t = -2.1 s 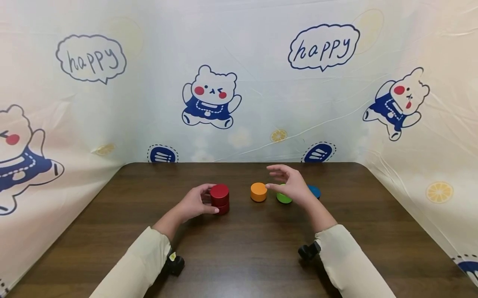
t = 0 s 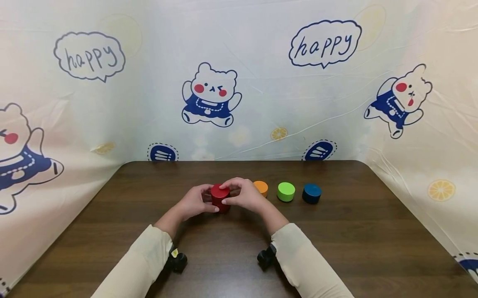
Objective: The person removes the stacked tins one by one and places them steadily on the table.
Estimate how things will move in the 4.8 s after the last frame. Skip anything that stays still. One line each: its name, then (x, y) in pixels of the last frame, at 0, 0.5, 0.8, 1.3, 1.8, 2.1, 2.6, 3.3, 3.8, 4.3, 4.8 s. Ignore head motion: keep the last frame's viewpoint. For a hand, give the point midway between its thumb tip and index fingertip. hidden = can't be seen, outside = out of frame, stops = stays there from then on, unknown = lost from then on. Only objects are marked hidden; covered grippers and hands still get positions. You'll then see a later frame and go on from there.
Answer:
red round tin: (220, 194) (224, 193) (229, 191) (235, 191) (239, 192) (243, 191) (251, 192) (262, 192) (268, 192) (273, 190) (283, 185)
right hand: (214, 196) (219, 195) (223, 193) (230, 193) (234, 193) (237, 193) (246, 195) (257, 194) (262, 194) (268, 193) (277, 189)

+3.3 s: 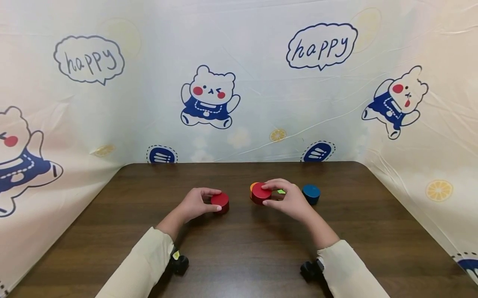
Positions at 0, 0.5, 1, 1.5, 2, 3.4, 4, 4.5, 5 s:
red round tin: (261, 193) (267, 193) (271, 191) (282, 186) (290, 183) (311, 180) (319, 182) (324, 183) (328, 184)
right hand: (256, 195) (261, 195) (266, 194) (276, 189) (286, 185) (307, 182) (315, 182) (320, 183) (325, 184)

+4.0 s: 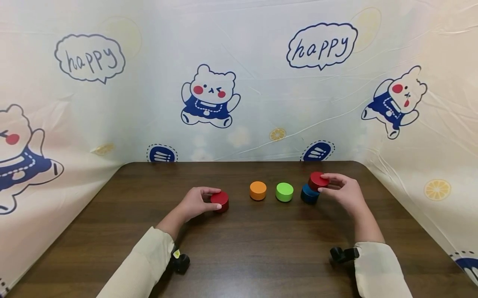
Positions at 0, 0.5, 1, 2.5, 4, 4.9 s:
red round tin: (318, 181) (323, 183) (328, 184) (333, 193) hidden (333, 193)
red round tin: (220, 202) (220, 202) (219, 202) (220, 201) (223, 198) (229, 191)
left hand: (214, 199) (214, 199) (214, 199) (214, 199) (218, 196) (223, 189)
right hand: (314, 181) (320, 182) (325, 184) (328, 193) unknown

